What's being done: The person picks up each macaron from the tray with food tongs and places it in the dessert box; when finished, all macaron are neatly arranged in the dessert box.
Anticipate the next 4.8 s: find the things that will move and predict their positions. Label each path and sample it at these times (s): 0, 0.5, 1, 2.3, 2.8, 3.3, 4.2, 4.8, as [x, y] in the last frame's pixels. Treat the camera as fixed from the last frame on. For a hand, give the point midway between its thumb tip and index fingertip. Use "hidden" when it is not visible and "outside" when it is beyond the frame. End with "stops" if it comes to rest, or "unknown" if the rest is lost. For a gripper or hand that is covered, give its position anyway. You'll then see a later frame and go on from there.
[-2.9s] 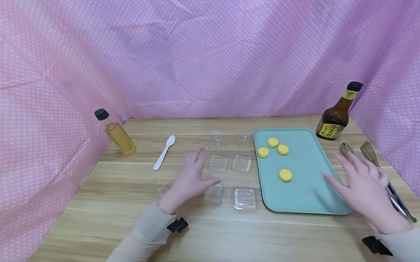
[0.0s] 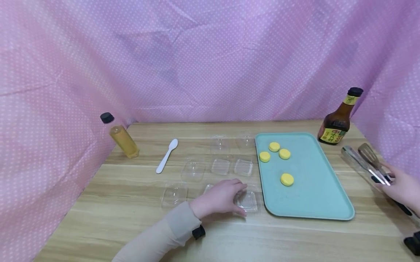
metal food tongs: [379, 178] [378, 169] [371, 169] [341, 170] [337, 175] [335, 180] stops
right hand: [384, 174] [382, 169] [370, 169] [335, 173] [327, 179] [325, 183] stops

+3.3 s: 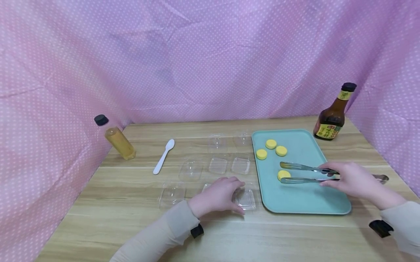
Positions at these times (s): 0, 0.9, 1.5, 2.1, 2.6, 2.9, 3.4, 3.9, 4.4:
metal food tongs: [330, 175] [330, 175] [329, 174] [329, 174] [329, 174] [326, 173] [320, 175] [307, 179] [299, 185]
yellow macaron: [284, 176] [284, 176] [284, 176] [284, 176] [281, 174] [279, 174] [272, 177] [261, 185] [253, 192]
right hand: [321, 178] [321, 179] [321, 178] [322, 177] [321, 176] [317, 176] [310, 179] [298, 184] [288, 190]

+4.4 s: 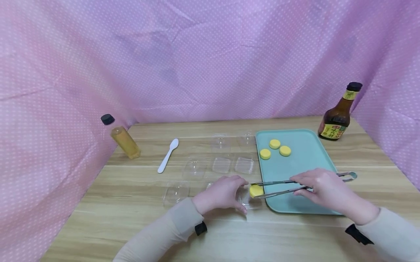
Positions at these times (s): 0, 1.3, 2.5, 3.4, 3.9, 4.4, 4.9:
metal food tongs: [303, 184] [293, 186] [291, 187] [281, 186] [285, 182] [288, 181] [298, 181]
yellow macaron: [257, 191] [244, 199] [240, 196] [239, 193] [242, 189] [245, 192] [244, 192]
left hand: [247, 200] [247, 201] [247, 199] [244, 199] [244, 199] [245, 199] [245, 191]
right hand: [292, 189] [285, 190] [281, 191] [271, 191] [274, 188] [277, 187] [288, 185]

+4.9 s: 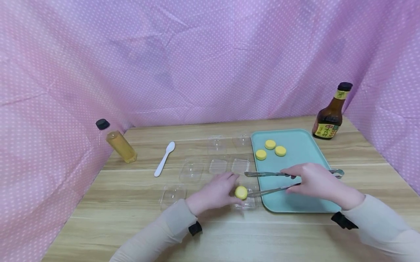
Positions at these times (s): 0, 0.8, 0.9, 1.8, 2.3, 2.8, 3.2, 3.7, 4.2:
metal food tongs: [293, 180] [307, 174] [308, 174] [313, 170] [322, 158] stops
left hand: [241, 192] [236, 161] [238, 161] [243, 165] stops
right hand: [283, 185] [297, 176] [298, 175] [304, 170] [311, 158] [314, 154] [313, 155] stops

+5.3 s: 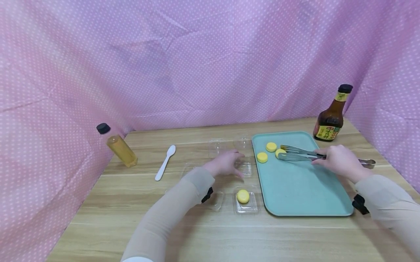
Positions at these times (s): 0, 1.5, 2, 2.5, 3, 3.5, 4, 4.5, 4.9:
metal food tongs: [325, 157] [317, 155] [318, 156] [317, 157] [318, 155] [315, 154] [305, 156] [292, 159] [284, 161]
yellow macaron: [281, 154] [278, 153] [278, 154] [278, 153] [278, 151] [274, 151] [265, 154] [253, 158] [247, 163]
right hand: [314, 157] [307, 155] [308, 156] [307, 158] [309, 155] [305, 154] [295, 157] [283, 161] [275, 164]

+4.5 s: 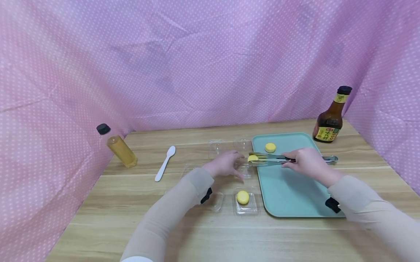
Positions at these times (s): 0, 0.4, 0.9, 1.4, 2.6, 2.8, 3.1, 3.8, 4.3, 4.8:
metal food tongs: [292, 160] [284, 162] [280, 162] [283, 162] [286, 162] [286, 163] [287, 163] [293, 159] [301, 155] [306, 157]
yellow macaron: [253, 159] [246, 164] [243, 165] [244, 169] stops
left hand: [244, 169] [244, 168] [243, 168] [243, 168] [224, 162] [219, 164] [215, 167] stops
right hand: [283, 162] [275, 165] [272, 165] [275, 164] [277, 164] [277, 164] [278, 164] [281, 161] [291, 156] [296, 158]

